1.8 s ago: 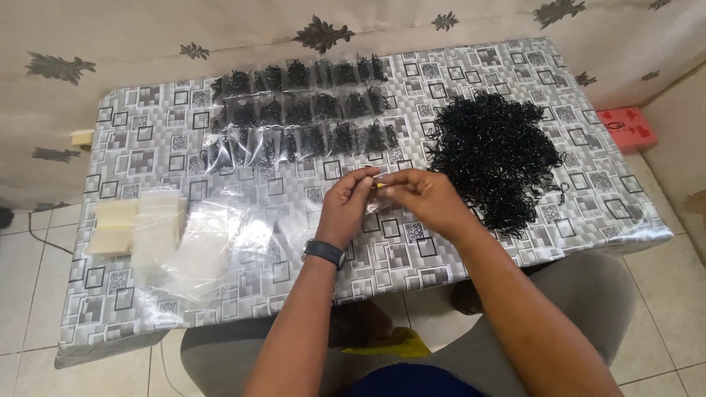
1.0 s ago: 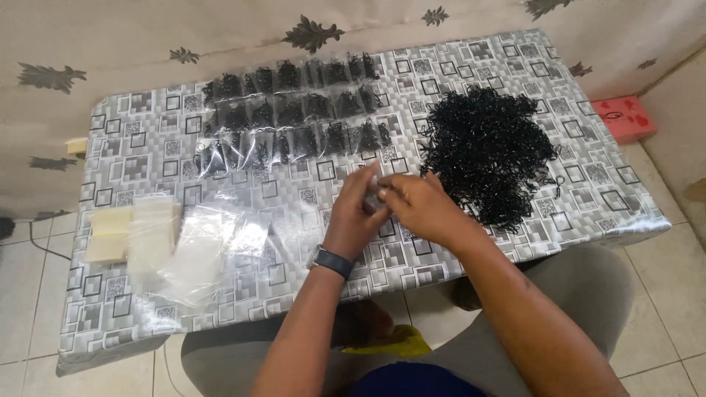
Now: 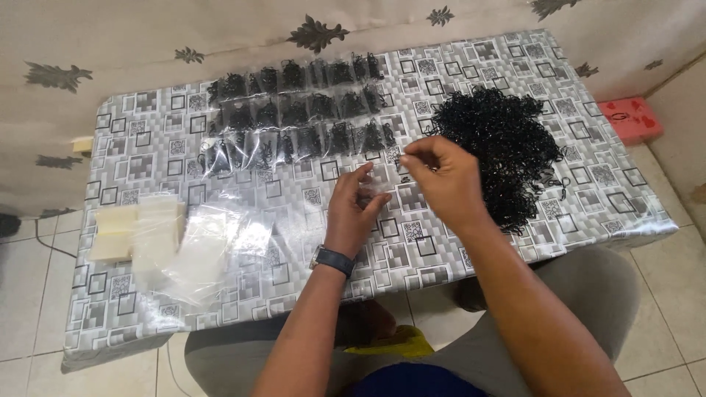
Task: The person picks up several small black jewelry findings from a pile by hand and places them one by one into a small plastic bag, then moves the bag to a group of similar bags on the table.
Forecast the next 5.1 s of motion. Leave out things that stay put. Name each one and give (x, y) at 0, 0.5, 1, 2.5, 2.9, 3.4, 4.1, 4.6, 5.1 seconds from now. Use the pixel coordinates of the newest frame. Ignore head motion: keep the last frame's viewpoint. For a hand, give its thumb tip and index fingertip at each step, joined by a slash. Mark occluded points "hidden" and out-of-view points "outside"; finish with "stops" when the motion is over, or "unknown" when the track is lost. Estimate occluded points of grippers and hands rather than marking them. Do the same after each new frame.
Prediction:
small clear plastic bag: (367, 190) (369, 193) (366, 188) (350, 182) (359, 188) (373, 191) stops
pinch of small black jewelry findings: (402, 163) (388, 164) (371, 187) (352, 181) (364, 184) (378, 189) hidden hidden hidden
pinch of small black jewelry findings: hidden hidden hidden hidden hidden (444, 163) (392, 175) stops
left hand: (388, 195)/(371, 164) (389, 198)/(372, 164) (387, 193)/(367, 162) (368, 185)/(341, 160) (378, 189)/(354, 161) (393, 198)/(372, 163) (393, 203)/(377, 168) stops
right hand: (401, 162)/(402, 154) (389, 166)/(383, 158) (406, 179)/(399, 174) (384, 184)/(370, 174) (434, 191)/(433, 178) (443, 162)/(441, 156) (399, 178)/(394, 174) stops

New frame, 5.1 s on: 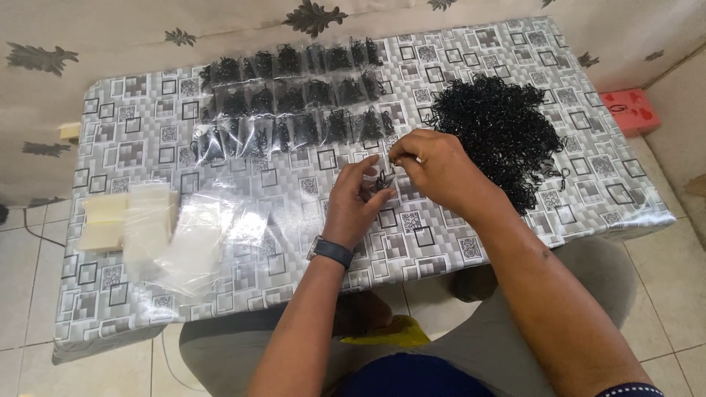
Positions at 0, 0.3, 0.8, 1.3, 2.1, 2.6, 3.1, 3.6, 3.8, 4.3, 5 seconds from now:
small clear plastic bag: (377, 181) (378, 180) (377, 181) (377, 179) (366, 174) (373, 177) (378, 180) (369, 176) (375, 183) (369, 176) (432, 190)
left hand: (392, 192)/(377, 156) (392, 192)/(377, 157) (391, 192)/(375, 157) (392, 192)/(375, 156) (382, 182)/(358, 150) (390, 186)/(369, 152) (394, 193)/(376, 156) (388, 190)/(366, 153) (391, 191)/(380, 167) (378, 175)/(373, 170) (437, 200)/(432, 191)
right hand: (401, 160)/(394, 160) (399, 162)/(394, 161) (395, 162)/(391, 161) (399, 159)/(389, 152) (415, 165)/(408, 159) (461, 156)/(459, 150) (403, 159)/(397, 153) (399, 172)/(395, 160) (394, 184)/(386, 185) (465, 166)/(461, 161) (458, 164)/(455, 157)

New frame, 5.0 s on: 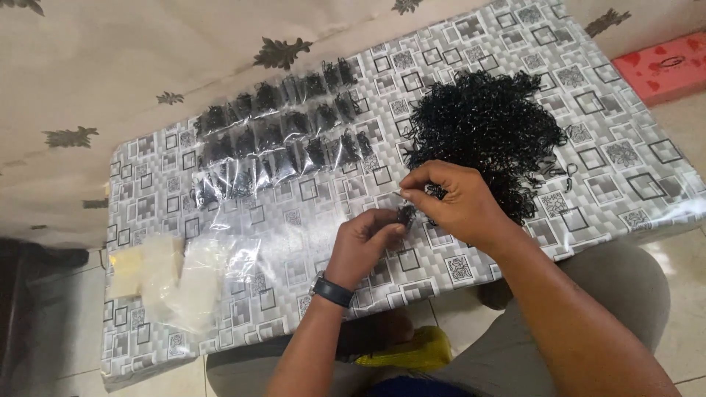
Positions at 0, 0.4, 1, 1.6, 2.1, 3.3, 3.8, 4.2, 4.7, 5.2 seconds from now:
small clear plastic bag: (399, 216) (398, 220) (381, 219) (387, 222) (390, 220) (382, 217) (359, 213) (278, 196) (190, 174) (251, 171)
left hand: (404, 227)/(401, 216) (404, 227)/(401, 213) (392, 219)/(387, 214) (400, 225)/(392, 211) (406, 227)/(399, 210) (376, 212)/(378, 200) (342, 206)/(353, 198) (273, 194)/(280, 181) (198, 186)/(179, 169) (256, 177)/(241, 157)
right hand: (407, 194)/(402, 187) (407, 203)/(398, 201) (430, 190)/(425, 172) (419, 182)/(413, 174) (403, 205)/(393, 205) (420, 184)/(409, 178) (387, 214)/(384, 201) (385, 212)/(383, 200) stops

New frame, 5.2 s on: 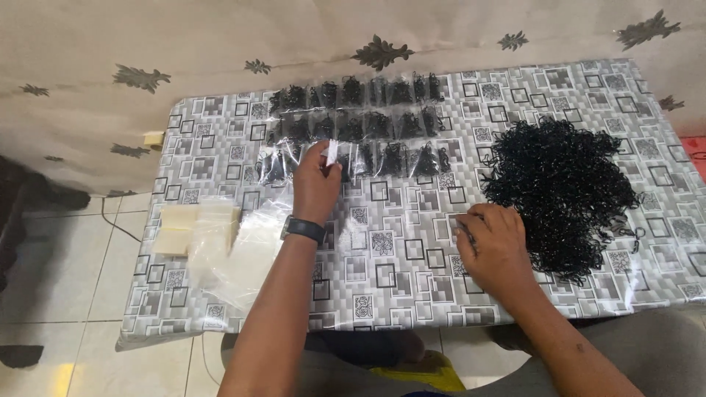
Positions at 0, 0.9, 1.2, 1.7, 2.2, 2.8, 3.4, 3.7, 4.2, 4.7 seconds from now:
left hand: (337, 166)/(326, 142) (345, 183)/(335, 162) (368, 201)/(357, 177) (373, 205)/(372, 183) (374, 204)/(371, 187) (374, 204)/(371, 191) (372, 203)/(372, 192) (371, 204)/(372, 193) (318, 237)/(315, 220) (260, 248)/(258, 235)
right hand: (458, 230)/(460, 221) (459, 230)/(459, 220) (458, 231)/(459, 220) (458, 229)/(459, 219) (458, 229)/(459, 220) (455, 230)/(461, 211) (468, 224)/(477, 208) (465, 225)/(475, 206) (466, 227)/(470, 211) (464, 231)/(470, 214)

